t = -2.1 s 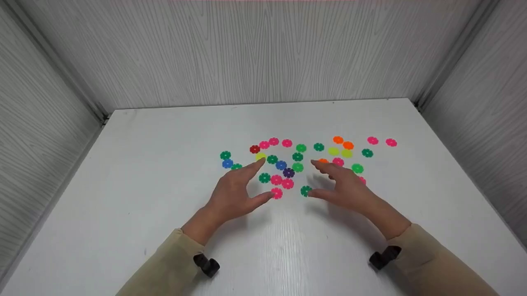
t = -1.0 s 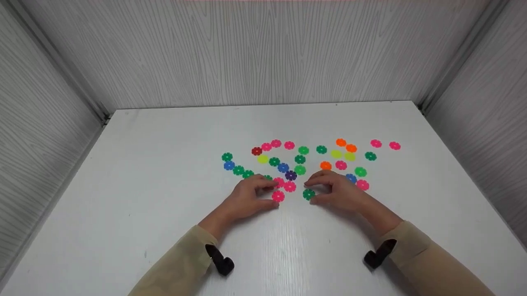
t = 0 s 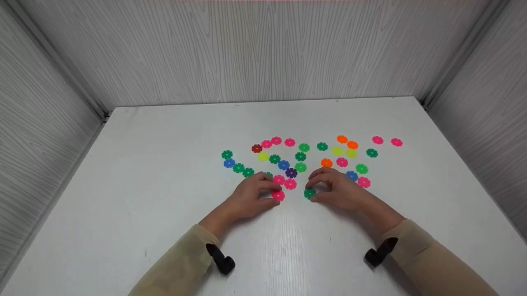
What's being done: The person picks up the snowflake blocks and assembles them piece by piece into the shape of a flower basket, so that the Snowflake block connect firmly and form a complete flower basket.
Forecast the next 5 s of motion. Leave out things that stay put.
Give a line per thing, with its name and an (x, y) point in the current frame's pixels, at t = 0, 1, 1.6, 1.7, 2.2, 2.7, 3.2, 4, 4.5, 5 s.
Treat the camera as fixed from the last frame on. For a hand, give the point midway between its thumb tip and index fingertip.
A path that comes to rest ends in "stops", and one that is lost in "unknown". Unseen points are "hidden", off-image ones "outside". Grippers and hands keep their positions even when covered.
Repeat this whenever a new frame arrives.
pink snowflake block: (278, 196) (275, 187) (277, 189) (277, 189) (277, 190) (279, 191) (279, 193) (262, 182) (264, 183) (271, 188)
dark green snowflake block: (310, 193) (291, 187) (290, 187) (289, 187) (289, 186) (288, 188) (288, 188) (270, 174) (271, 175) (277, 180)
left hand: (277, 193) (273, 183) (275, 185) (275, 184) (275, 185) (276, 187) (280, 187) (263, 177) (265, 179) (272, 183)
right hand: (305, 190) (289, 184) (287, 183) (287, 183) (287, 182) (285, 184) (286, 183) (283, 183) (287, 185) (283, 182)

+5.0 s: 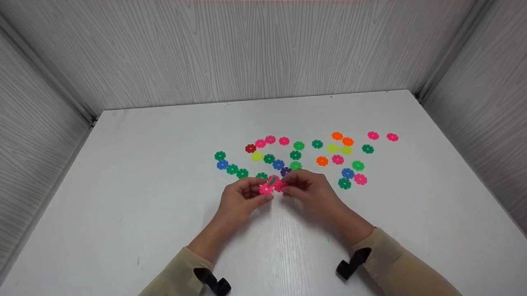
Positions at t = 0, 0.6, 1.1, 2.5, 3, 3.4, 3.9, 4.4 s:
pink snowflake block: (266, 189) (270, 193) (258, 182) (256, 181) (264, 186) (266, 187) stops
dark green snowflake block: (272, 181) (276, 185) (265, 173) (261, 171) (269, 177) (268, 178) stops
pink snowflake block: (279, 186) (279, 190) (266, 179) (266, 176) (274, 184) stops
pink snowflake block: (274, 179) (274, 179) (274, 179) (284, 193) (275, 189) stops
left hand: (267, 184) (270, 189) (259, 177) (256, 175) (264, 181) (267, 182) stops

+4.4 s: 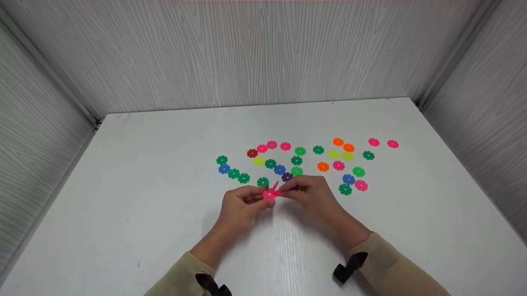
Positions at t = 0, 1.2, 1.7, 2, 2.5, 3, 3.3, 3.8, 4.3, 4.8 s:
dark green snowflake block: (267, 185) (261, 185) (257, 184) (257, 184) (259, 185) (259, 188) (262, 191) stops
pink snowflake block: (275, 186) (269, 184) (264, 184) (264, 185) (267, 186) stops
pink snowflake block: (278, 193) (276, 188) stops
purple snowflake block: (287, 176) (287, 176) (287, 176) (287, 178) (293, 188) (279, 193) stops
left hand: (269, 189) (263, 186) (260, 182) (260, 183) (262, 184) (263, 186) (266, 191) stops
right hand: (276, 186) (289, 173) (286, 172) (283, 173) (287, 184) (277, 188) stops

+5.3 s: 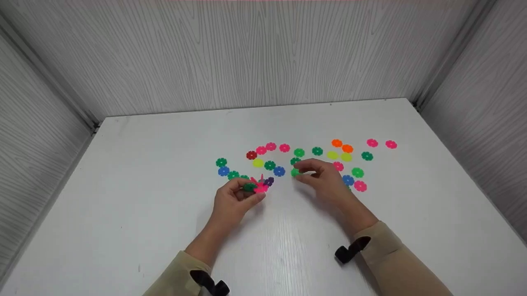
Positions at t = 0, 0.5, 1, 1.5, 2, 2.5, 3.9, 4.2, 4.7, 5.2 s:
pink snowflake block: (260, 188) (261, 189) (262, 190) (262, 190) (264, 190) (268, 193) (238, 174) (236, 174) (238, 173) (244, 175)
dark green snowflake block: (249, 187) (249, 188) (250, 189) (250, 189) (253, 192) (256, 194) (227, 177) (225, 177) (229, 177) (235, 179)
pink snowflake block: (254, 181) (254, 181) (255, 182) (255, 183) (255, 184) (259, 187) (227, 170) (225, 169) (227, 170) (234, 174)
pink snowflake block: (262, 178) (263, 180) (263, 180) (264, 180) (263, 181) (266, 184) (232, 166) (230, 165) (231, 165) (237, 169)
purple snowflake block: (269, 181) (270, 182) (271, 183) (270, 184) (271, 181) (273, 184) (240, 165) (238, 164) (240, 163) (245, 165)
light green snowflake block: (296, 173) (296, 174) (294, 181) (293, 184) (286, 189) (278, 190) (246, 168) (243, 168) (246, 166) (252, 169)
dark green snowflake block: (263, 183) (263, 183) (263, 183) (263, 183) (263, 183) (263, 183) (263, 183) (263, 183) (265, 189) (277, 194)
left hand: (257, 186) (257, 186) (258, 187) (259, 187) (260, 188) (264, 192) (234, 172) (231, 170) (233, 171) (240, 174)
right hand: (291, 168) (292, 171) (288, 178) (288, 182) (282, 183) (274, 186) (272, 179) (261, 178) (259, 183) (270, 191)

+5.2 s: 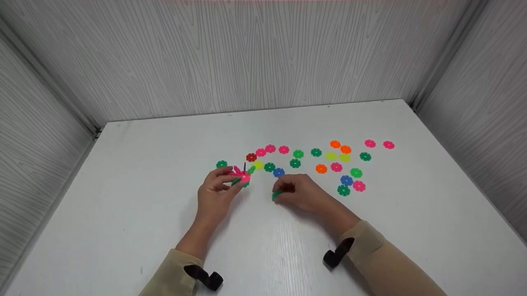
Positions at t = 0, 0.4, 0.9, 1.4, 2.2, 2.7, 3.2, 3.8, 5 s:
pink snowflake block: (245, 177) (259, 186) (264, 189) (265, 189) (269, 190) (255, 180) (256, 181) (257, 183) (263, 187)
dark green snowflake block: (236, 181) (251, 189) (255, 191) (257, 193) (263, 198) (251, 189) (251, 189) (252, 191) (262, 197)
pink snowflake block: (234, 175) (249, 183) (253, 186) (254, 188) (259, 191) (244, 182) (245, 183) (246, 185) (255, 191)
pink snowflake block: (237, 170) (252, 177) (257, 180) (256, 181) (258, 186) (245, 177) (245, 178) (246, 178) (252, 187)
purple snowflake block: (245, 167) (260, 175) (265, 178) (264, 179) (264, 180) (249, 172) (250, 173) (252, 173) (254, 179)
light green snowflake block: (252, 170) (267, 178) (271, 181) (271, 181) (271, 181) (256, 172) (257, 172) (259, 173) (262, 177)
dark green snowflake block: (277, 194) (277, 183) (275, 183) (274, 184) (276, 185) (263, 175) (264, 176) (265, 178) (270, 178)
blue snowflake block: (278, 173) (278, 173) (278, 173) (278, 173) (278, 173) (278, 173) (280, 176) (278, 186) (274, 184)
left hand: (241, 176) (255, 183) (259, 184) (260, 186) (262, 188) (247, 178) (247, 179) (249, 180) (258, 185)
right hand: (270, 192) (274, 178) (272, 180) (270, 182) (271, 182) (278, 168) (274, 173) (274, 182) (271, 180)

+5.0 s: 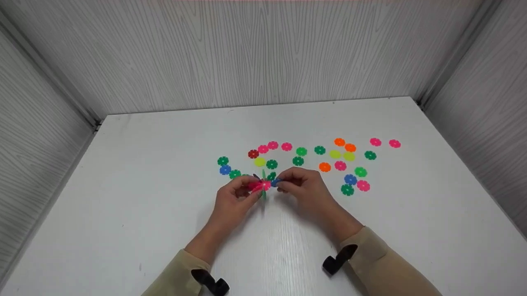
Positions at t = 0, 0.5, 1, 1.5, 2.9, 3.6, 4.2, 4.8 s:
dark green snowflake block: (263, 195) (265, 196) (266, 198) hidden (262, 194) (264, 195) (275, 190) (273, 193)
dark green snowflake block: (298, 161) (298, 161) (298, 161) (298, 161) (299, 171) (279, 188) stops
right hand: (273, 178) (272, 179) (271, 183) (292, 165) (291, 167) (273, 185) stops

